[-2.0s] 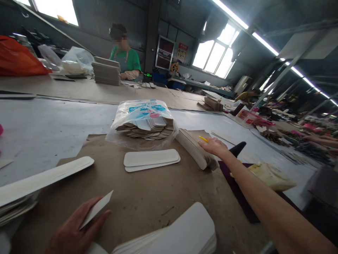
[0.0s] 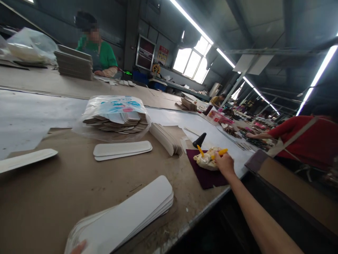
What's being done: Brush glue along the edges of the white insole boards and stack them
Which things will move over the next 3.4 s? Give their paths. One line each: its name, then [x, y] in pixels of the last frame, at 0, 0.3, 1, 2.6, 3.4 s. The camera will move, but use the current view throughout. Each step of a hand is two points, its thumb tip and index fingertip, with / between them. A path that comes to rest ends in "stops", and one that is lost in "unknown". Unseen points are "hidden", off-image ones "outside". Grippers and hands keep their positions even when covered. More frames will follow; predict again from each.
yellow-handled glue brush: [220, 154] [213, 169] [128, 227] [146, 243] [151, 221]
right hand: [217, 151]/[216, 154] [213, 161]/[209, 166] [122, 222]/[125, 219] [142, 241]/[129, 234] [148, 220]/[144, 214]

